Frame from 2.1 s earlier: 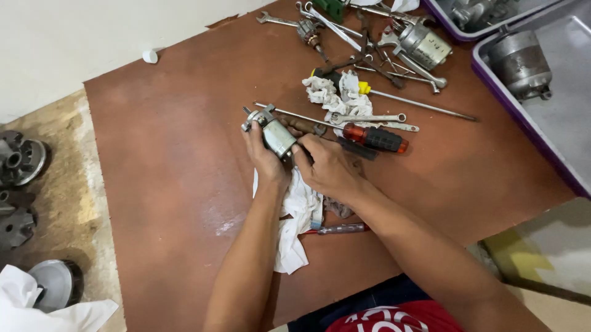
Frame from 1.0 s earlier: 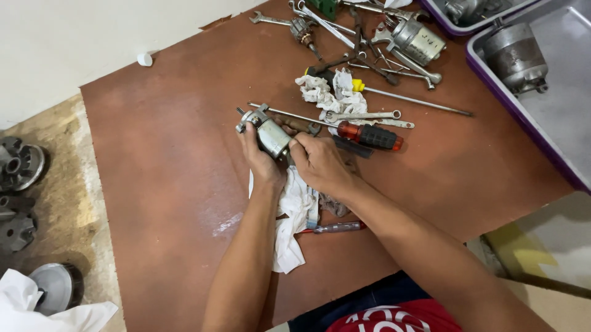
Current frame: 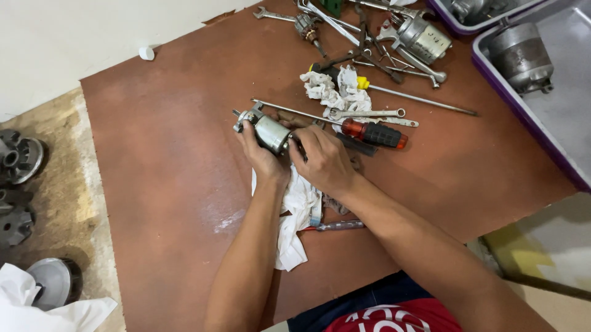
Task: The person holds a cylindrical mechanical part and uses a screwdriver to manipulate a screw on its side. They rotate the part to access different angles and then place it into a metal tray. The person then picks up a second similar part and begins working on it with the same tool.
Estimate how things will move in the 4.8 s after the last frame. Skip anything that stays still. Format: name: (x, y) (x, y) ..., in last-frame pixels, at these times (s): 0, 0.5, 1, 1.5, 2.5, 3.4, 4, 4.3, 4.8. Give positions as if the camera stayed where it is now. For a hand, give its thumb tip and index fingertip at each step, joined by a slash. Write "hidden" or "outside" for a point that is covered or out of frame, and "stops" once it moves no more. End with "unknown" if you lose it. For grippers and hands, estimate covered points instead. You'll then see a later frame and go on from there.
silver cylindrical starter motor: (266, 130) (263, 127) (265, 124) (265, 124) (271, 126) (275, 106) (239, 83) (237, 68) (225, 61)
left hand: (243, 122)/(248, 118) (243, 115)/(256, 111) (239, 116)/(264, 109) (241, 117)/(260, 108) (246, 115)/(268, 111) (229, 114)/(236, 87) (189, 92)/(188, 57) (193, 80)/(191, 56) (183, 82)/(180, 51)
right hand: (288, 136)/(296, 136) (285, 143)/(295, 137) (284, 147)/(289, 143) (284, 143)/(293, 148) (294, 128)/(298, 128) (287, 132)/(305, 106) (267, 99)/(272, 102) (270, 76)/(273, 81) (288, 78)/(272, 38)

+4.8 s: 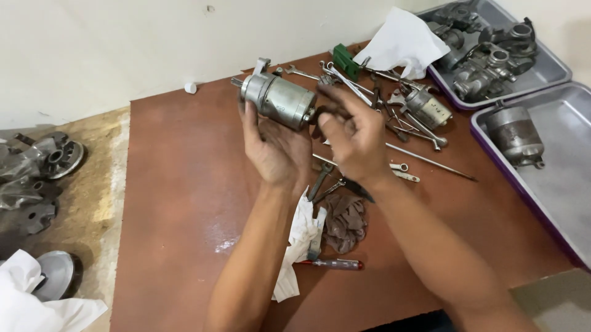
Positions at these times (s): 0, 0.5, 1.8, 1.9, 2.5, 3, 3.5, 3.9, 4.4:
silver cylindrical starter motor: (279, 99) (283, 94) (293, 95) (292, 97) (288, 96) (293, 99) (291, 102) (287, 99) (299, 100)
left hand: (246, 107)/(248, 87) (252, 113)/(250, 78) (254, 116)/(262, 82) (250, 115)/(256, 83) (245, 113)/(255, 79) (244, 110)/(263, 82) (252, 102)/(276, 84) (250, 106)/(262, 74) (255, 114)/(256, 78)
right hand: (324, 116)/(318, 87) (321, 113)/(323, 113) (331, 119)/(333, 133) (328, 121)/(329, 124) (323, 122)/(328, 120) (318, 133)/(338, 95) (325, 112)/(331, 106) (337, 106)/(329, 120) (348, 108)/(337, 123)

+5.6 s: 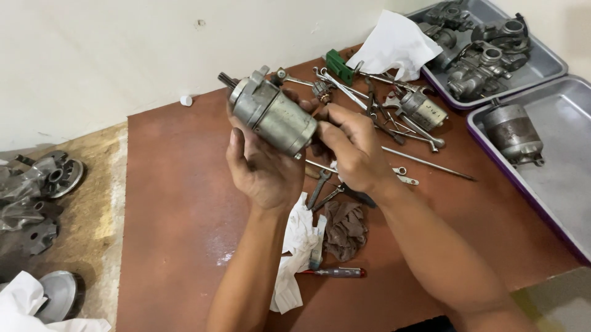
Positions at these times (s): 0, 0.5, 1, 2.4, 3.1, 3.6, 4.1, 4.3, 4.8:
silver cylindrical starter motor: (274, 116) (294, 107) (294, 117) (280, 123) (268, 124) (278, 119) stops
left hand: (232, 129)/(231, 87) (246, 121)/(244, 78) (272, 105)/(264, 79) (251, 107)/(245, 94) (236, 108)/(232, 100) (250, 105)/(242, 92) (253, 106)/(240, 91) stops
right hand: (320, 122)/(308, 136) (290, 138)/(310, 104) (299, 152)/(307, 108) (298, 149)/(309, 104) (298, 132)/(302, 128) (293, 139)/(309, 108) stops

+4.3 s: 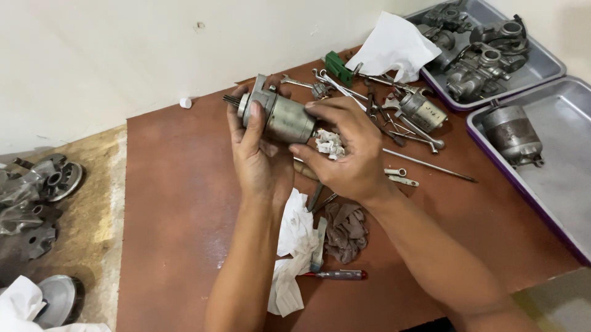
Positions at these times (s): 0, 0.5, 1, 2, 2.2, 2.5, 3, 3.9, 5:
silver cylindrical starter motor: (280, 118) (279, 119) (272, 118) (269, 120) stops
left hand: (253, 107)/(242, 90) (256, 109)/(242, 93) (241, 107)/(235, 95) stops
right hand: (287, 143)/(307, 108) (289, 141)/(308, 108) (303, 132)/(307, 122) (287, 144)/(303, 127) (287, 144)/(303, 127) (284, 147)/(300, 126) (287, 144)/(303, 130) (287, 146)/(306, 130) (301, 139)/(303, 133)

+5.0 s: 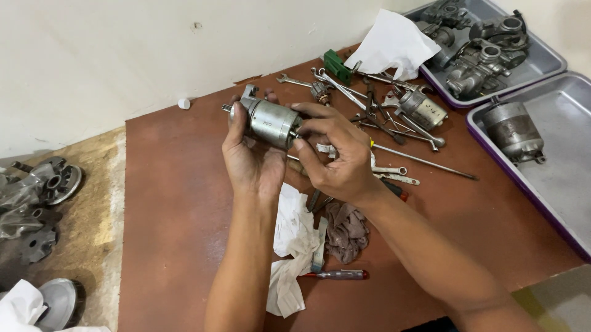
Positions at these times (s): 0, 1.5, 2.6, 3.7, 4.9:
left hand: (234, 107)/(236, 98) (229, 107)/(216, 92) stops
right hand: (296, 137)/(298, 131) (296, 127)/(299, 130) (294, 138)/(300, 137) (300, 132)/(300, 145) (297, 134)/(298, 131)

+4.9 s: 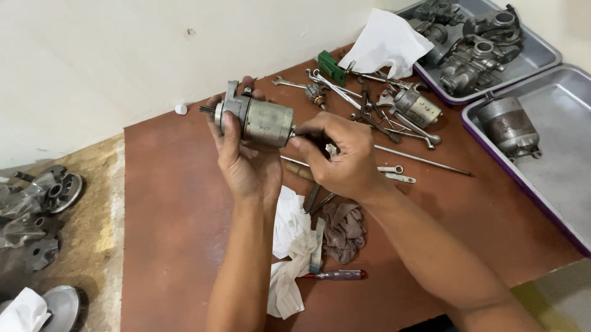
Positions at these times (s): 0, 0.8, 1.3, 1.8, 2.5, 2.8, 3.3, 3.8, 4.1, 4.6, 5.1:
silver cylindrical starter motor: (258, 121) (253, 120) (257, 121) (259, 123) (266, 125) (266, 124) (268, 123) (269, 124) (268, 125) (271, 123) (272, 122)
left hand: (222, 114)/(213, 96) (221, 115)/(207, 99) (226, 118)/(211, 101) (229, 118)/(214, 103) (235, 116)/(226, 101) (236, 115)/(227, 99) (241, 116)/(227, 99) (254, 114)/(235, 97) (249, 115)/(232, 95) (251, 118)/(234, 94) (254, 120)/(234, 96)
right hand: (293, 137)/(294, 134) (293, 130)/(295, 138) (297, 131)/(297, 138) (299, 135)/(298, 136) (278, 156)/(291, 115) (279, 150)/(287, 123) (281, 149)/(290, 122) (286, 148)/(297, 121) (282, 148)/(292, 129) (283, 149)/(297, 126) (285, 150)/(302, 119)

